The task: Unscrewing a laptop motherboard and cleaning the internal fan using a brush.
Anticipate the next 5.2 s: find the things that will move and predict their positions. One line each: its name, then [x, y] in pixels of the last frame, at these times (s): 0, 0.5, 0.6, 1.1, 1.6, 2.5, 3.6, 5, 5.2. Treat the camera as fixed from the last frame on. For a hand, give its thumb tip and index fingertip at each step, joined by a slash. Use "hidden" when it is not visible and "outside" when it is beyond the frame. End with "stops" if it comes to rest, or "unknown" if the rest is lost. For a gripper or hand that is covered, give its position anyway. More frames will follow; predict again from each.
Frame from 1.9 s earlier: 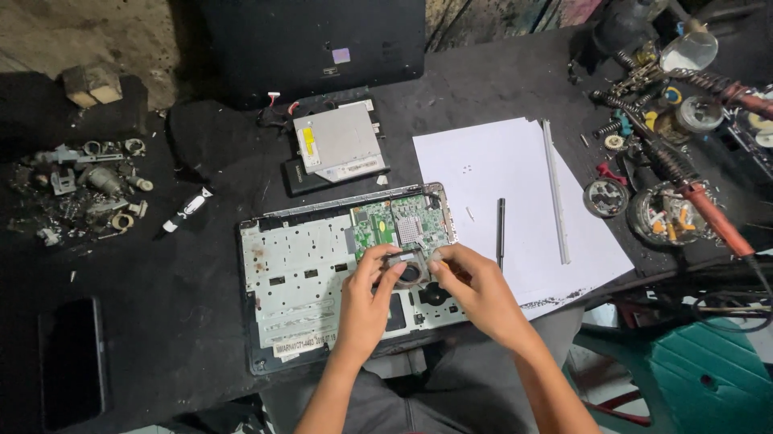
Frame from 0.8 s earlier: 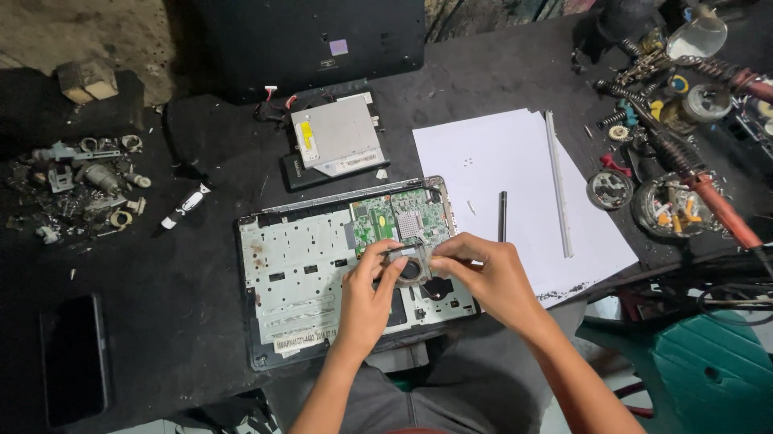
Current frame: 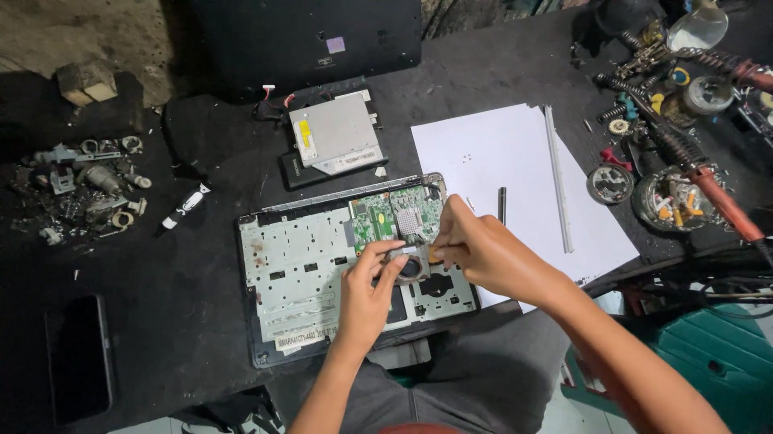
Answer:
small silver laptop cooling fan: [409, 264] [405, 262] [406, 263] [395, 271] [393, 271] [380, 253] [437, 292] [433, 287] [432, 286]
orange-handled brush: [438, 256] [433, 252] [435, 252] [423, 276] [421, 280] [540, 205] [533, 236] stops
left hand: [401, 254]/[404, 242] [394, 252]/[397, 241] [390, 254]/[395, 244] [377, 253]/[397, 251] [374, 251]/[395, 251] [373, 253]/[374, 235] [404, 264]/[411, 255] [426, 286]/[432, 280] [432, 289]/[433, 281]
right hand: [444, 253]/[441, 235] [435, 257]/[431, 234] [441, 256]/[440, 248] [424, 276]/[423, 274] [423, 275]/[426, 278] [537, 213]/[543, 198] [445, 282]/[446, 266] [465, 261]/[457, 245] [475, 263]/[473, 259]

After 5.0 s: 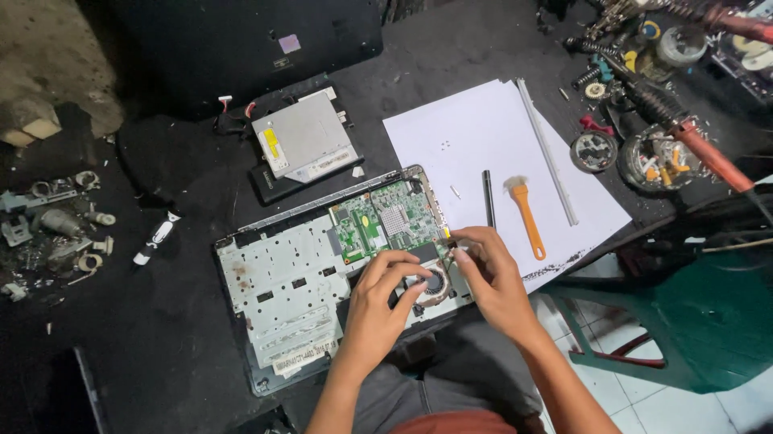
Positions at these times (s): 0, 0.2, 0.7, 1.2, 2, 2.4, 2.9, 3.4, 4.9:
left hand: [424, 283]/[428, 276] [430, 285]/[430, 277] [439, 286]/[430, 249] [442, 289]/[438, 250] [443, 289]/[435, 250] [441, 288]/[434, 252] [439, 289]/[432, 253] [440, 288]/[432, 249] [431, 260]/[432, 261]
right hand: [459, 252]/[450, 236] [469, 251]/[468, 248] [448, 258]/[445, 247] [451, 256]/[447, 250] [449, 255]/[446, 248] [446, 256]/[446, 256] [445, 258]/[446, 252] [452, 250]/[443, 241] [447, 261]/[447, 246]

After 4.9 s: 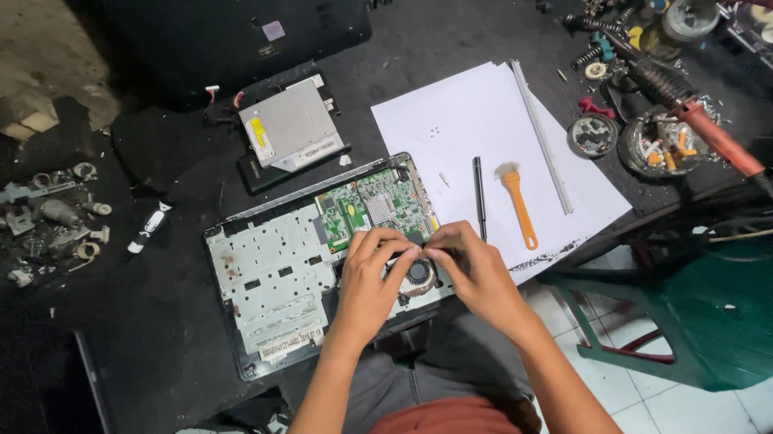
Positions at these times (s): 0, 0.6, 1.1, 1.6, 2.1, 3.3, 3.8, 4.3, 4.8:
right hand: [430, 251]/[431, 237] [433, 256]/[429, 248] [428, 256]/[422, 250] [430, 251]/[424, 245] [430, 249]/[425, 244] [430, 252]/[426, 244] [433, 254]/[429, 251] [433, 255]/[430, 253] [432, 253]/[428, 247]

